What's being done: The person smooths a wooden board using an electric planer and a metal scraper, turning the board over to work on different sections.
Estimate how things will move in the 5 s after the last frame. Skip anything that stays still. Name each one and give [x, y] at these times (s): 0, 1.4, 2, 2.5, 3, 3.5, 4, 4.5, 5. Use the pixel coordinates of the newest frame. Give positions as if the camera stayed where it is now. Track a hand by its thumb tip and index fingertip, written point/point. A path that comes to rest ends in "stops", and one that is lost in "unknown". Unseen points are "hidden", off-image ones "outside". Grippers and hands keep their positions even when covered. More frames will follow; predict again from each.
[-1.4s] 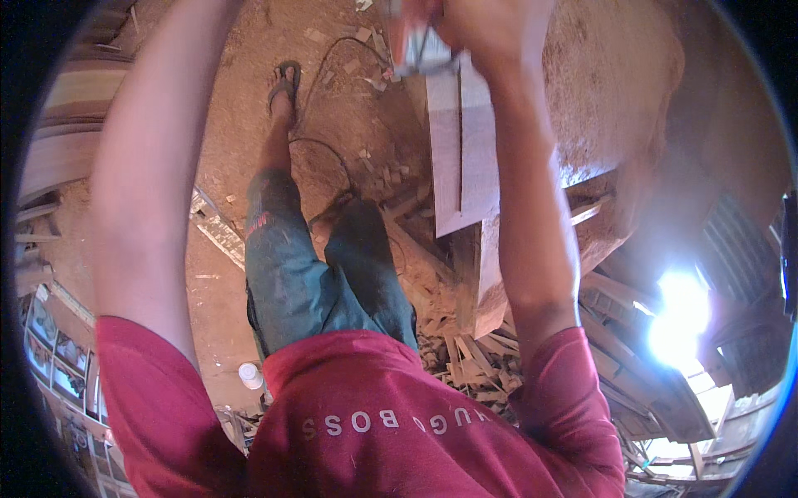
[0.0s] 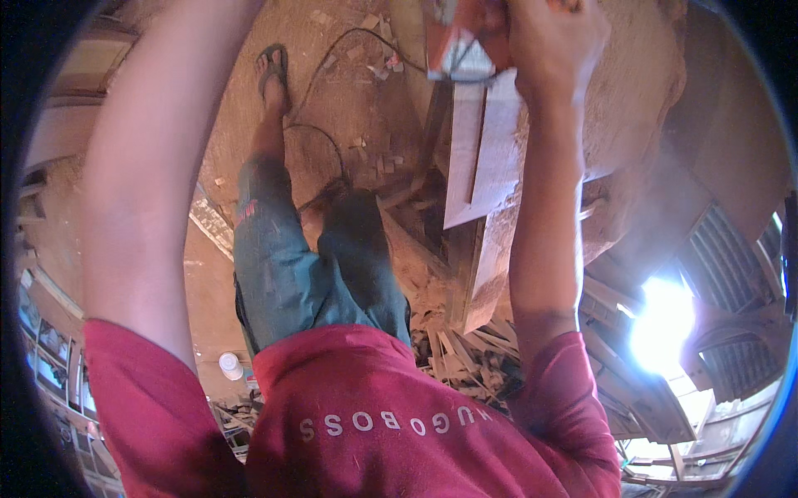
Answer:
orange electric planer: [468, 27] [503, 36] [466, 164] hidden [476, 94] outside outside [474, 75] hidden
left hand: outside outside [455, 124]/[403, 43] unknown
right hand: outside/[520, 2] [524, 36]/[531, 36] [476, 251]/[488, 228] unknown

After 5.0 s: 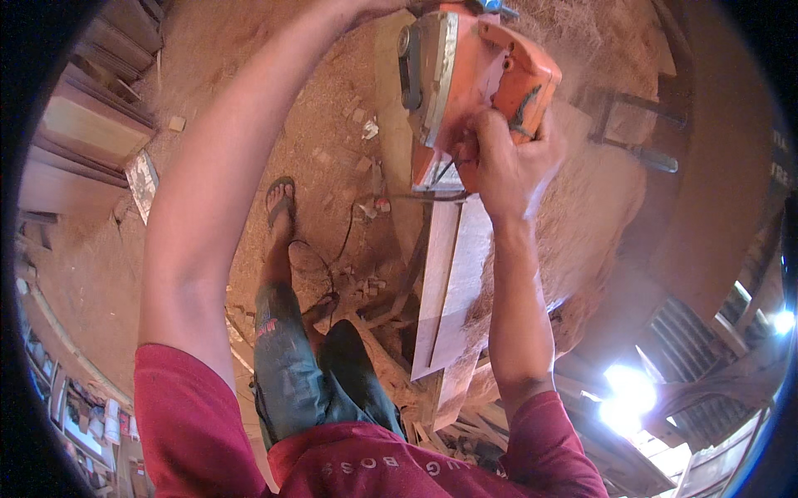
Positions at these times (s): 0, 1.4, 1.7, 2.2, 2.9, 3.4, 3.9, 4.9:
orange electric planer: [471, 87] [462, 210] [429, 319] [465, 124] [432, 336] [460, 172] [474, 93] [475, 97]
left hand: outside [434, 154]/[399, 93] [416, 301]/[388, 246] [441, 60]/[412, 13] [416, 321]/[392, 272] [444, 120]/[414, 57] [459, 14]/outside outside
right hand: [480, 126]/[491, 125] [441, 292]/[465, 271] [417, 386]/[423, 375] [463, 204]/[476, 186] [427, 389]/[435, 374] [463, 260]/[479, 241] [491, 131]/[496, 134] [496, 85]/[490, 94]

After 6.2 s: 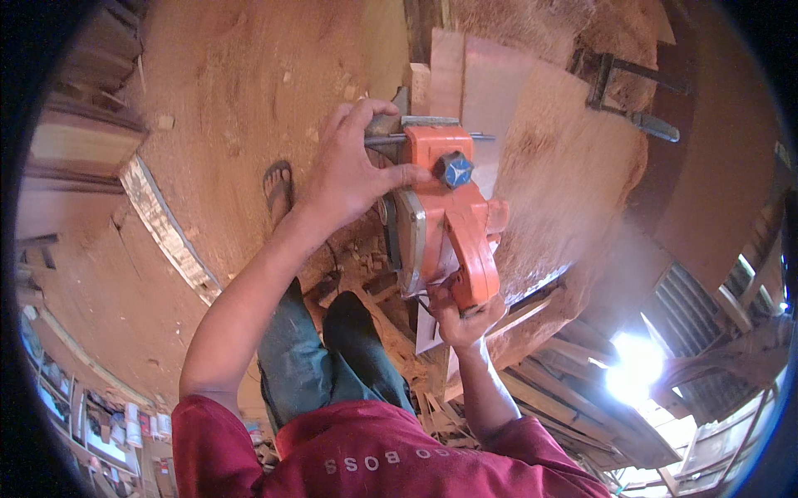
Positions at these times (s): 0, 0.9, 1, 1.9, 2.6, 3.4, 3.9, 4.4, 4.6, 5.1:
orange electric planer: [445, 212] [460, 296] [454, 321] [488, 388] stops
metal F-clamp: [621, 93] [621, 93] [621, 93] [621, 93] [621, 93] [621, 93] [621, 93] [620, 81] [629, 85] [635, 75]
left hand: [421, 175]/[389, 113] [345, 229]/[353, 149] [333, 266]/[336, 192] [266, 366]/[247, 343] [388, 383]/[373, 360] [111, 274]/[111, 264] [112, 299]/[115, 298] [60, 175]/[68, 177] [148, 36]/[142, 39] outside
right hand: [441, 287]/[452, 273] [476, 380]/[467, 342] [479, 397]/[473, 363] [489, 391]/[487, 388] [483, 390]/[490, 393] [484, 383]/[487, 375] [651, 187]/[643, 186] [647, 104]/[634, 108] [650, 99]/[635, 102] [648, 88]/[638, 96]

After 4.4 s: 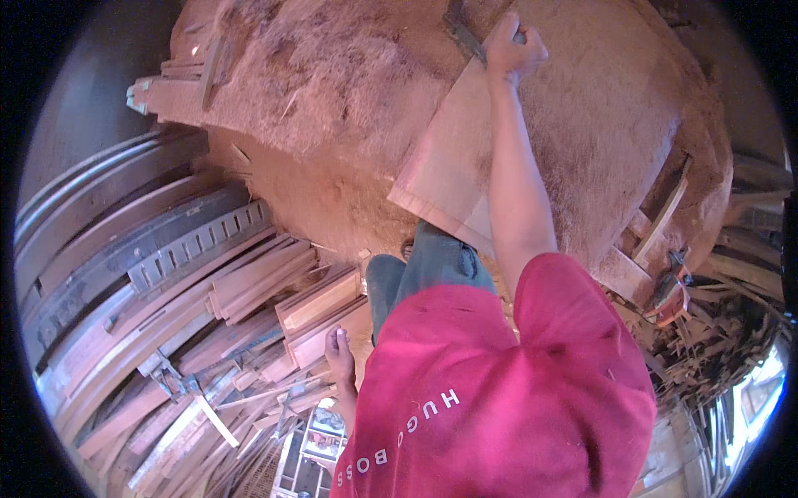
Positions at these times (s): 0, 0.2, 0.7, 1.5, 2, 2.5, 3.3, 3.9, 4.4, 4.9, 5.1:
metal F-clamp: [471, 37] [475, 34] [462, 20] [463, 22] [463, 21] [475, 41] [462, 40] [465, 43] [465, 44] [324, 7] [301, 13]
left hand: [341, 332]/[343, 329] [340, 300]/[335, 295] [331, 247]/[324, 242] [353, 215]/[346, 206] [364, 158]/[357, 146] [465, 17]/[462, 2] [468, 20]/[449, 23] [474, 19]/[455, 24] [464, 18]/[443, 20] outside outside
right hand: [502, 15]/[508, 27] [492, 19]/[496, 33] [474, 29]/[484, 42] [468, 34]/[478, 41] [477, 34]/[495, 36] [503, 53]/[521, 43] [479, 54]/[492, 36] [491, 54]/[512, 49] [495, 59]/[510, 53] [445, 111]/[462, 107] [468, 210]/[469, 208]

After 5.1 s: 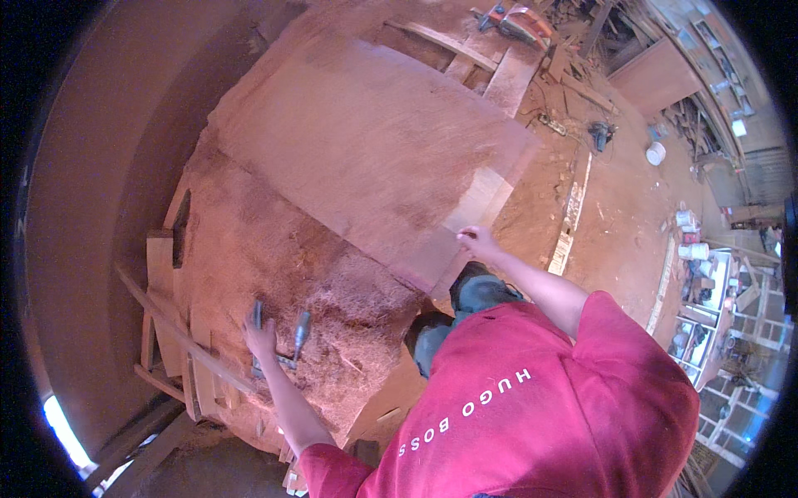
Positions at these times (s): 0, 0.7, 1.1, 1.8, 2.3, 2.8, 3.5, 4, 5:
wide wooden board: [374, 149] [366, 148] [373, 137] [334, 174] [333, 217] [348, 260] [363, 245] [337, 126] [360, 150]
left hand: [268, 318]/[254, 314] [456, 293]/[421, 299] [464, 277]/[423, 294] [427, 298]/[423, 300] [437, 380]/[390, 378] [445, 395]/[392, 348] [454, 268]/[402, 258] [506, 140]/[458, 106] [162, 42]/[165, 34]
right hand: [455, 237]/[455, 234] [518, 142]/[526, 137] [522, 136]/[526, 139] [597, 303]/[590, 250] [546, 426]/[530, 367] [555, 453]/[527, 366] [477, 313]/[361, 44] outside [593, 158]/[573, 75]

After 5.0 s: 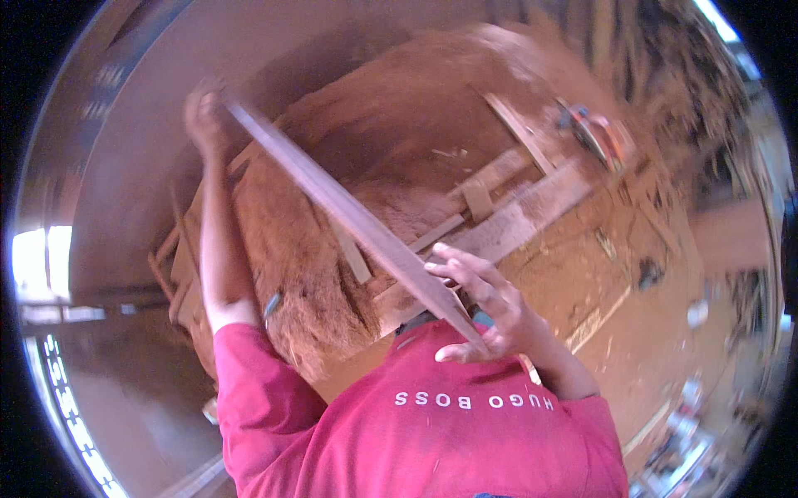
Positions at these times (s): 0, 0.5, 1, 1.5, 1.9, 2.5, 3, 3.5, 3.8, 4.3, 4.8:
wide wooden board: [349, 218] [345, 215] [526, 279] [608, 241] [532, 212] [503, 222] [492, 234] [476, 251] [480, 247] [472, 251] [476, 228]
left hand: [207, 96]/[213, 83] [209, 74]/[219, 85] [301, 146]/[318, 185] [580, 260]/[564, 313] [477, 142]/[434, 175] [442, 156]/[416, 177] [433, 185]/[411, 180] [422, 384]/[431, 374] [423, 373]/[429, 362] [425, 369]/[436, 364] [435, 352]/[443, 337]
right hand: [436, 346]/[443, 270] [443, 306]/[448, 283] [579, 296]/[595, 294] [628, 239]/[637, 219] [596, 183]/[607, 165] [601, 245]/[621, 242] [590, 269]/[585, 283] [592, 268]/[586, 281] [595, 267]/[589, 281] [601, 259]/[596, 271] [600, 223]/[597, 236]

